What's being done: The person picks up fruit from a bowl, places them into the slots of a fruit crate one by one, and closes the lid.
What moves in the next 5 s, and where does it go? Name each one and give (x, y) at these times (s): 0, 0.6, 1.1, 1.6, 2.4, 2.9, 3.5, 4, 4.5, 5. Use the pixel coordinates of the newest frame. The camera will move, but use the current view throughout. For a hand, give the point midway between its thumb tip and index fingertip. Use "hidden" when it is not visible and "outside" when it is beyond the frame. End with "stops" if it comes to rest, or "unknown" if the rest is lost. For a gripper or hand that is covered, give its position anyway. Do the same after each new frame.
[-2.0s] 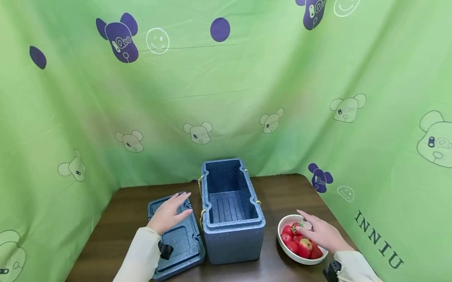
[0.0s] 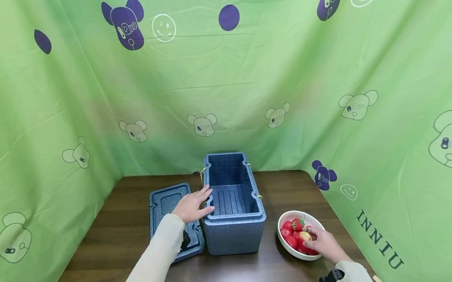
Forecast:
large red strawberry with yellow top: (304, 241) (301, 225) (294, 216) (289, 207) (270, 190) (258, 185) (242, 182) (234, 183) (227, 182) (228, 184)
right hand: (314, 238) (313, 222) (305, 214) (299, 204) (281, 186) (270, 180) (254, 177) (244, 178) (237, 179) (238, 182)

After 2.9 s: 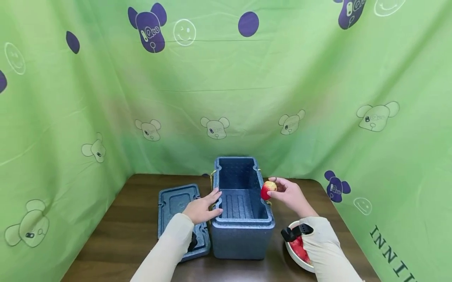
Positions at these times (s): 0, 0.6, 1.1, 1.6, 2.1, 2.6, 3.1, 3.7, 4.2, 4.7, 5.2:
large red strawberry with yellow top: (268, 190) (253, 186) (244, 187) (237, 185) (238, 187) (241, 193) (241, 193) (227, 208) stops
right hand: (280, 187) (264, 182) (254, 182) (246, 183) (248, 186) (250, 191) (251, 191) (252, 187) (273, 184) (310, 194) (316, 216)

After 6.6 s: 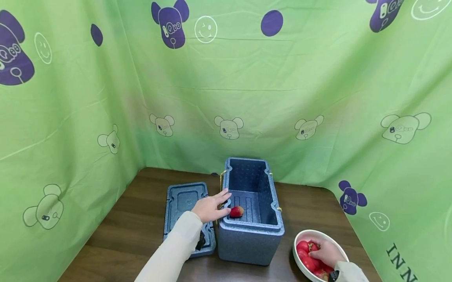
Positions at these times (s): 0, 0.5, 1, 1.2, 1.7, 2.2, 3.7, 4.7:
small strawberry with green leaves: hidden (312, 244) (313, 244) (315, 244) (320, 241) (316, 234) (293, 199) (267, 184)
right hand: (321, 252) (319, 247) (319, 247) (322, 249) (325, 244) (322, 236) (299, 199) (274, 183)

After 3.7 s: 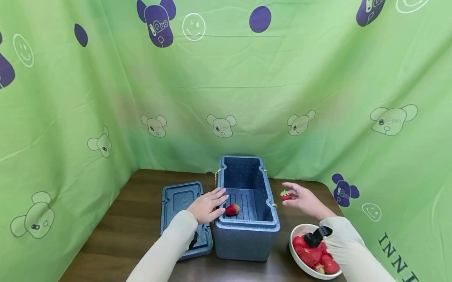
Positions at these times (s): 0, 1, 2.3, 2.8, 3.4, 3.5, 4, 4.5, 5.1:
small strawberry with green leaves: (286, 197) (260, 184) (241, 180) (236, 185) (235, 188) (238, 206) stops
right hand: (294, 195) (269, 180) (252, 184) (248, 186) (248, 186) (249, 186) (257, 178) (293, 190) (322, 219)

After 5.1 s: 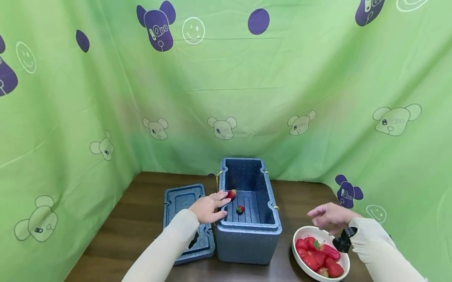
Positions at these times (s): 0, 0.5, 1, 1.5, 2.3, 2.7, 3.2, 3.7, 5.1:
medium red strawberry: hidden hidden hidden hidden hidden (311, 249) (303, 227) (298, 213) (267, 181)
right hand: (326, 222) (326, 246) (322, 255) (318, 260) (315, 255) (319, 247) (314, 226) (309, 212) (277, 180)

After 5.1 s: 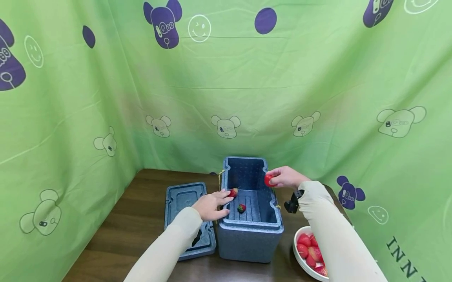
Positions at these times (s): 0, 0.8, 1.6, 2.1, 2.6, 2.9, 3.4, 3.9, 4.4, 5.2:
medium red strawberry: (270, 180) (249, 179) (242, 192) (240, 194) (238, 195) (236, 197) (239, 207) (242, 220) stops
right hand: (279, 180) (258, 178) (250, 192) (249, 195) (247, 194) (247, 193) (248, 193) (267, 188) (301, 190) (320, 239)

